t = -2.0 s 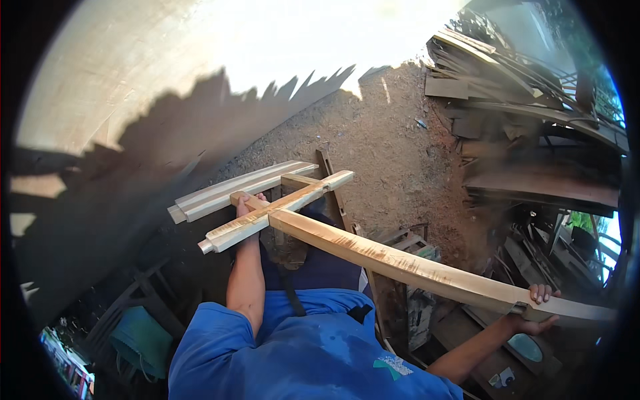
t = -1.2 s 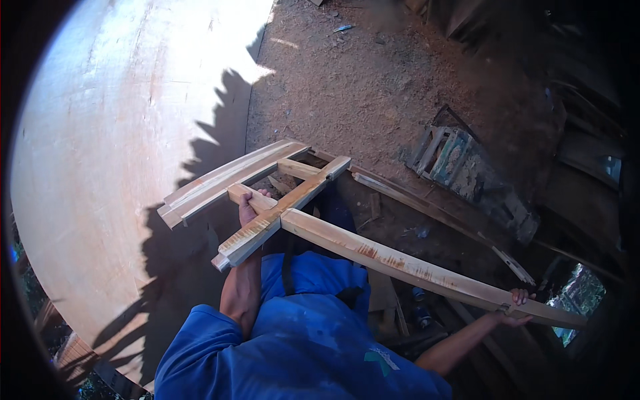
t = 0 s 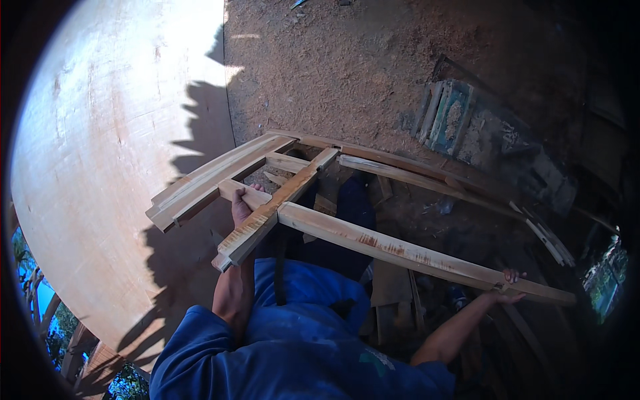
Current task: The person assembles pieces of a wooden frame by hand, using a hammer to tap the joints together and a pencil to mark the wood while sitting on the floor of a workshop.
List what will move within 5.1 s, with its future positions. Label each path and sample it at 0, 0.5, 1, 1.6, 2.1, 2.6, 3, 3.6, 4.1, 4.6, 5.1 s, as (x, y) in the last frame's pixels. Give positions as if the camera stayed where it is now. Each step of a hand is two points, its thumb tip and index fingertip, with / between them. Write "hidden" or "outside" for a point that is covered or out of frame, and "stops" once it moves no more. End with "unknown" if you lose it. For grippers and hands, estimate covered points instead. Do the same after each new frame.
wooden door frame assembly: (293, 188) (295, 187) (299, 184) (309, 184) (314, 179) (306, 183) (310, 181) (299, 166) (295, 171) (299, 170) (300, 170)
long wooden rail with tenon: (435, 263) (430, 257) (432, 252) (429, 245) (426, 234) (429, 227) (432, 225) (458, 224) (445, 216) (468, 221) (474, 197)
left hand: (244, 187)/(252, 186) (245, 189)/(253, 187) (247, 186)/(255, 185) (258, 185)/(266, 183) (256, 181)/(265, 181) (259, 177)/(267, 178) (258, 175)/(270, 174) (240, 164)/(253, 163) (235, 174)/(246, 172) (238, 172)/(250, 172) (235, 174)/(244, 175)
right hand: (525, 294)/(526, 271) (522, 286)/(522, 263) (524, 279)/(524, 256) (520, 267)/(517, 248) (521, 252)/(515, 236) (514, 240)/(507, 227) (512, 236)/(505, 224) (507, 230)/(498, 223) (492, 219)/(484, 213) (517, 221)/(508, 218) (533, 192)/(526, 201)

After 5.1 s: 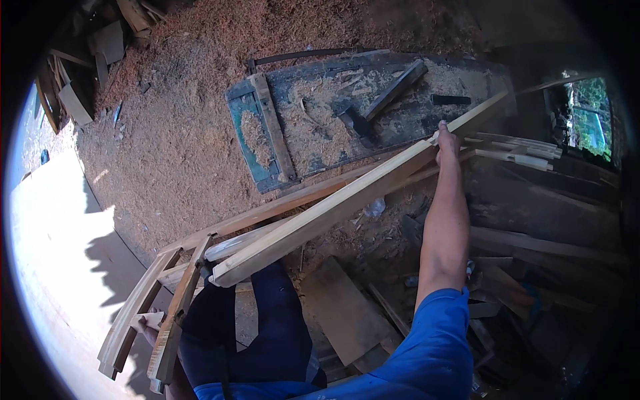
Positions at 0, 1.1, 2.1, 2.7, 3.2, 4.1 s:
wooden door frame assembly: (190, 278) (192, 286) (172, 308) (180, 291) (189, 294) (190, 300)
long wooden rail with tenon: (370, 186) (316, 185) stops
hammer with wooden handle: (383, 101) (383, 98) (244, 312) (240, 281) (209, 284) (240, 260)
left hand: (140, 314)/(149, 310) (139, 317)/(143, 324) (175, 314)/(170, 299) (168, 303)/(161, 296) (165, 296)/(155, 287) (168, 313)/(154, 289)
right hand: (442, 121)/(442, 136) (377, 109)/(365, 101) (242, 286)/(242, 288) (241, 287)/(243, 282) (191, 273)/(192, 275) (240, 236)/(232, 241)

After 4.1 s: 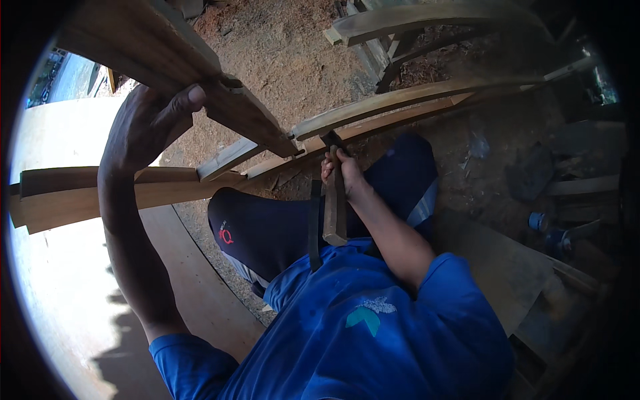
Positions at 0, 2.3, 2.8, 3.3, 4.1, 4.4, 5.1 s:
wooden door frame assembly: (255, 120) (232, 120) (231, 135) (241, 127) (228, 148) (221, 154) (209, 170)
hammer with wooden handle: (335, 185) hidden hidden hidden (369, 231) (418, 100) (461, 12)
left hand: (199, 89)/(192, 85) (208, 116)/(169, 110) (209, 124)/(172, 116) (210, 128)/(170, 122) unknown

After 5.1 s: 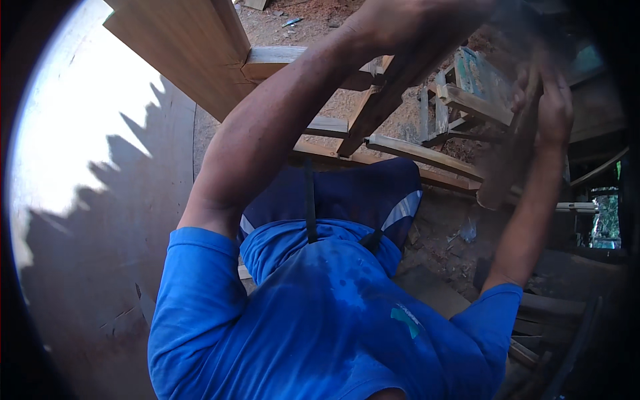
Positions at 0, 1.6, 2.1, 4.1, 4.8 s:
wooden door frame assembly: (375, 108) (371, 118) (370, 104) (404, 99) (389, 103)
hammer with wooden handle: (522, 125) (567, 85) (356, 115) hidden hidden
left hand: outside/(481, 6) (516, 11)/(494, 27) outside/(478, 23) outside outside
right hand: (548, 55)/(527, 45) (521, 15)/(519, 31) (388, 107)/(393, 112) outside/(464, 9) (359, 75)/(372, 81)

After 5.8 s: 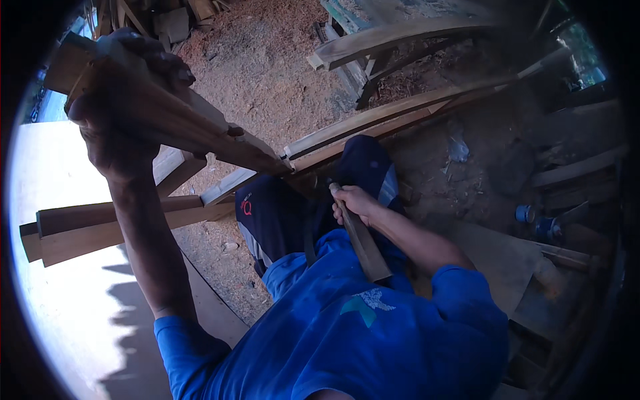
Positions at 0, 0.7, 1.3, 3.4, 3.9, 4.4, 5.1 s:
wooden door frame assembly: (235, 148) (248, 144) (252, 146) (252, 162) (256, 152) (233, 157) (234, 168)
hammer with wooden handle: (355, 228) (328, 206) (330, 206) hidden hidden hidden hidden
left hand: (60, 130)/(139, 35) (41, 188)/(106, 60) (47, 168)/(102, 67) (118, 27)/(160, 7) (135, 30)/(187, 11) (210, 14)/(224, 12) (232, 19)/(229, 9)
right hand: (331, 189)/(333, 198) (309, 178)/(305, 176) (310, 181)/(310, 178) unknown

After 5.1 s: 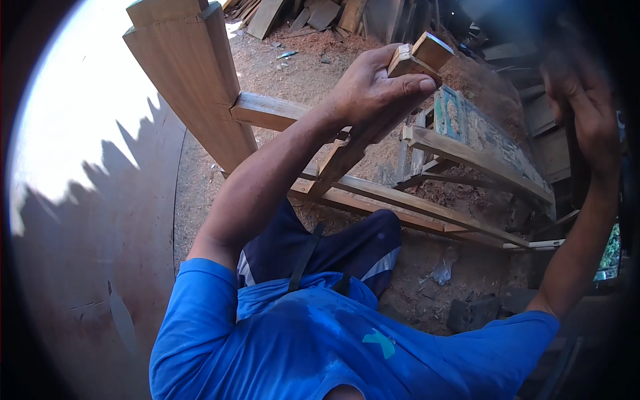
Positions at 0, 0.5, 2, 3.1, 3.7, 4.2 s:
wooden door frame assembly: (342, 160) (357, 159) (332, 177) (312, 176) (306, 196) (323, 192)
hammer with wooden handle: (570, 110) (568, 141) (160, 126) (220, 114) (200, 134) hidden
left hand: (436, 89)/(426, 72) (430, 92)/(422, 75) (417, 138)/(394, 90) (412, 149)/(397, 109) (424, 157)/(414, 122) (431, 173)/(425, 139)
right hand: (561, 76)/(549, 45) (552, 54)/(532, 30) (176, 127)/(185, 122) (214, 148)/(213, 139) (184, 171)/(186, 163) (40, 197)/(49, 157)

